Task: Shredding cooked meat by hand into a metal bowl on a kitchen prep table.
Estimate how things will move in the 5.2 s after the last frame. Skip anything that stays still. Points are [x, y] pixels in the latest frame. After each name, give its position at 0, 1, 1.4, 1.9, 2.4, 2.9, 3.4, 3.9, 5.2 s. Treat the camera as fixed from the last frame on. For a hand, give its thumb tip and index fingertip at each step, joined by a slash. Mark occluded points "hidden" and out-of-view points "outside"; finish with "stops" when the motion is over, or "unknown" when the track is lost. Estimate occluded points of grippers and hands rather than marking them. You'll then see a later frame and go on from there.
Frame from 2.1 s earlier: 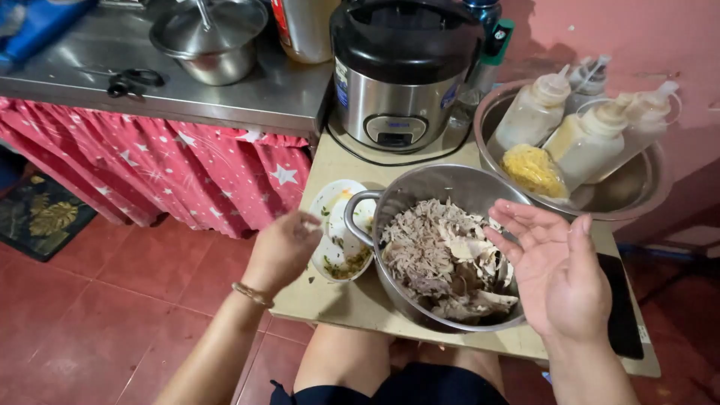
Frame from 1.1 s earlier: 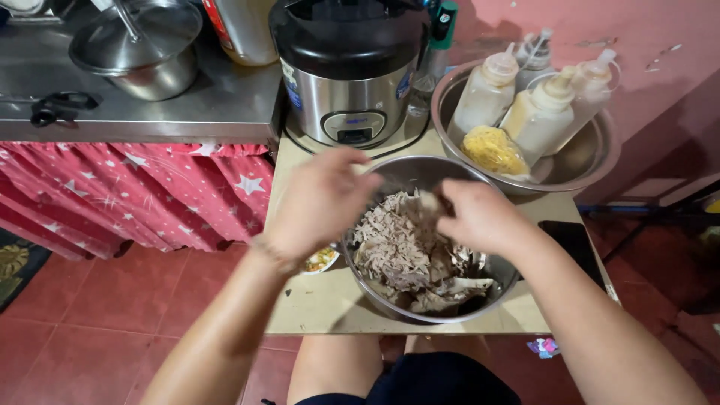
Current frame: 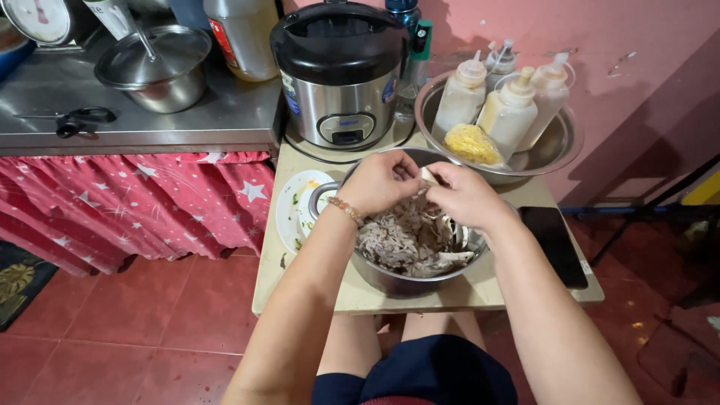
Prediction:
pale chunk of cooked meat: [428, 177] [427, 170] [430, 176] [431, 175] [441, 173] [436, 178] [437, 173] [443, 172] [429, 170]
left hand: [423, 185]/[417, 177] [415, 175]/[417, 176] [419, 179]/[418, 177] [419, 179]/[421, 175] [405, 158]/[405, 157] [422, 182]/[419, 176] [423, 177]/[423, 170] [406, 165]/[405, 165] [419, 172]/[417, 169]
right hand: [430, 194]/[422, 179] [428, 172]/[425, 174] [431, 175]/[426, 168] [429, 176]/[423, 170] [440, 160]/[439, 158] [429, 173]/[423, 167] [429, 170]/[424, 164] [440, 163]/[440, 157] [425, 181]/[423, 158]

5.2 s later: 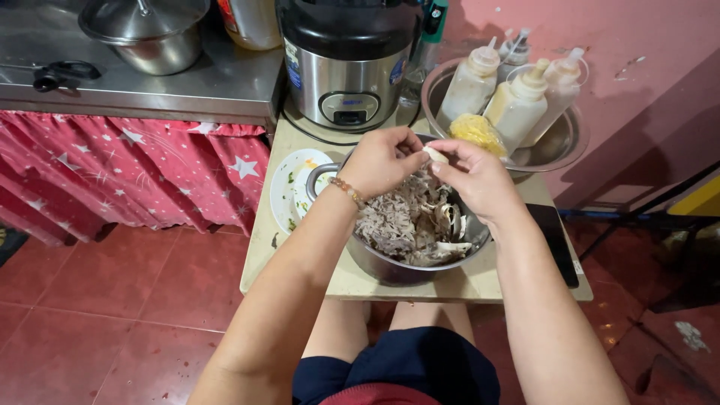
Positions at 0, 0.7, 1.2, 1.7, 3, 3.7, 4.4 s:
right hand: [429, 168]/[429, 144] [437, 159]/[441, 142] [438, 162]/[432, 153] [434, 158]/[429, 157] [439, 152]/[438, 147] [435, 158]/[434, 152] [436, 157]/[435, 151]

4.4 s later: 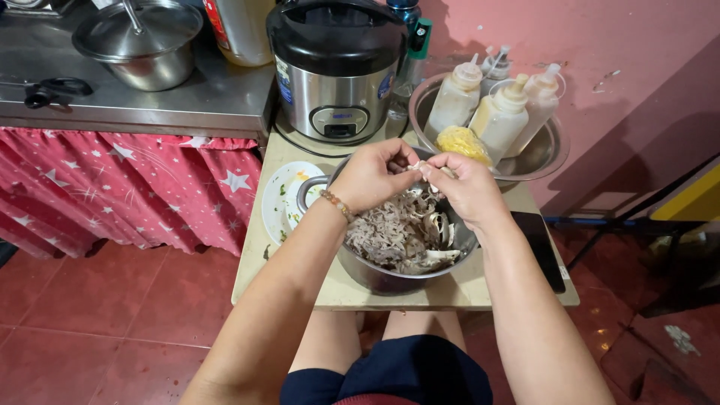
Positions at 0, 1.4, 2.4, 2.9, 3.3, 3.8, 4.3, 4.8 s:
left hand: [420, 177]/[418, 167] [409, 168]/[407, 168] [411, 172]/[406, 169] [420, 179]/[416, 173] [408, 163]/[403, 164] [416, 176]/[408, 173] [411, 170]/[409, 162] [415, 177]/[409, 173]
right hand: [423, 168]/[422, 162] [419, 186]/[424, 158] [426, 174]/[429, 157] [421, 184]/[426, 158] [424, 176]/[425, 155] [418, 178]/[422, 151] [424, 171]/[430, 154] [418, 179]/[422, 157]

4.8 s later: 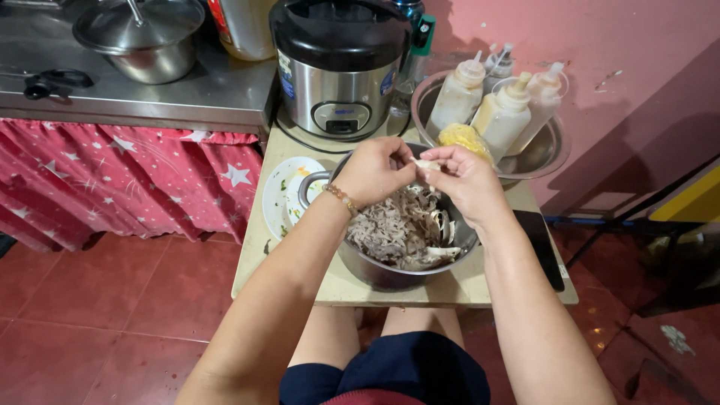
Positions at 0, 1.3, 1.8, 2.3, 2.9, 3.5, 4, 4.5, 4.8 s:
right hand: [419, 176]/[424, 153] [426, 160]/[432, 141] [418, 174]/[420, 153] [427, 160]/[428, 146] [426, 165]/[428, 151] [422, 159]/[422, 147] [421, 169]/[425, 148] [434, 159]/[434, 143] [430, 160]/[430, 141]

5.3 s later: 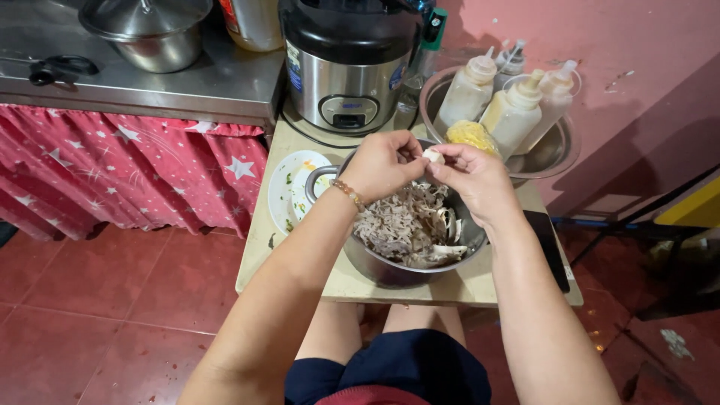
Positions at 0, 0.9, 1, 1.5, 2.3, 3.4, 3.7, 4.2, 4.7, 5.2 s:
pale chunk of cooked meat: [433, 156] [438, 159] [437, 155] [441, 159] [432, 158] [438, 168] [434, 165] [448, 169] [444, 168] [436, 157]
left hand: [425, 166]/[421, 163] [419, 165]/[421, 159] [424, 167]/[422, 161] [416, 151]/[413, 150] [427, 169]/[420, 164] [426, 172]/[424, 167] [427, 173]/[422, 170] [423, 169]/[419, 166] [421, 158]/[419, 155] [427, 164]/[425, 162]
right hand: [428, 169]/[433, 148] [433, 164]/[439, 146] [429, 165]/[436, 145] [435, 161]/[441, 140] [430, 165]/[435, 143] [434, 168]/[441, 153] [428, 170]/[430, 152] [437, 164]/[444, 148] [438, 156]/[439, 143] [431, 165]/[432, 141]

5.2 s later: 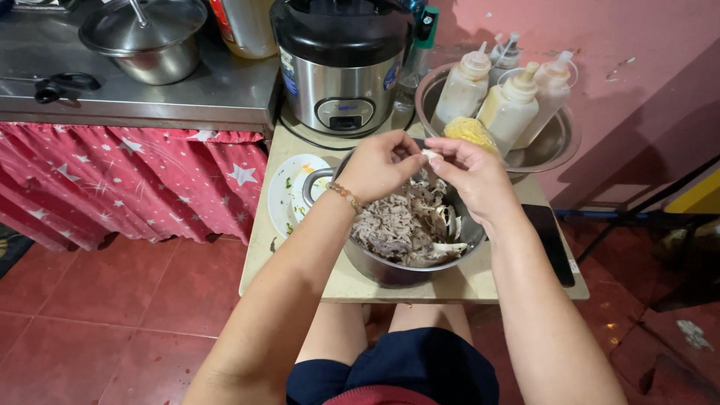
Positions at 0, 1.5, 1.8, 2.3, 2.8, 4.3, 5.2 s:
left hand: [423, 163]/[421, 162] [426, 168]/[424, 164] [425, 171]/[421, 170] [420, 161]/[416, 160] [415, 160]/[407, 157] [420, 166]/[417, 160] [424, 161]/[423, 153]

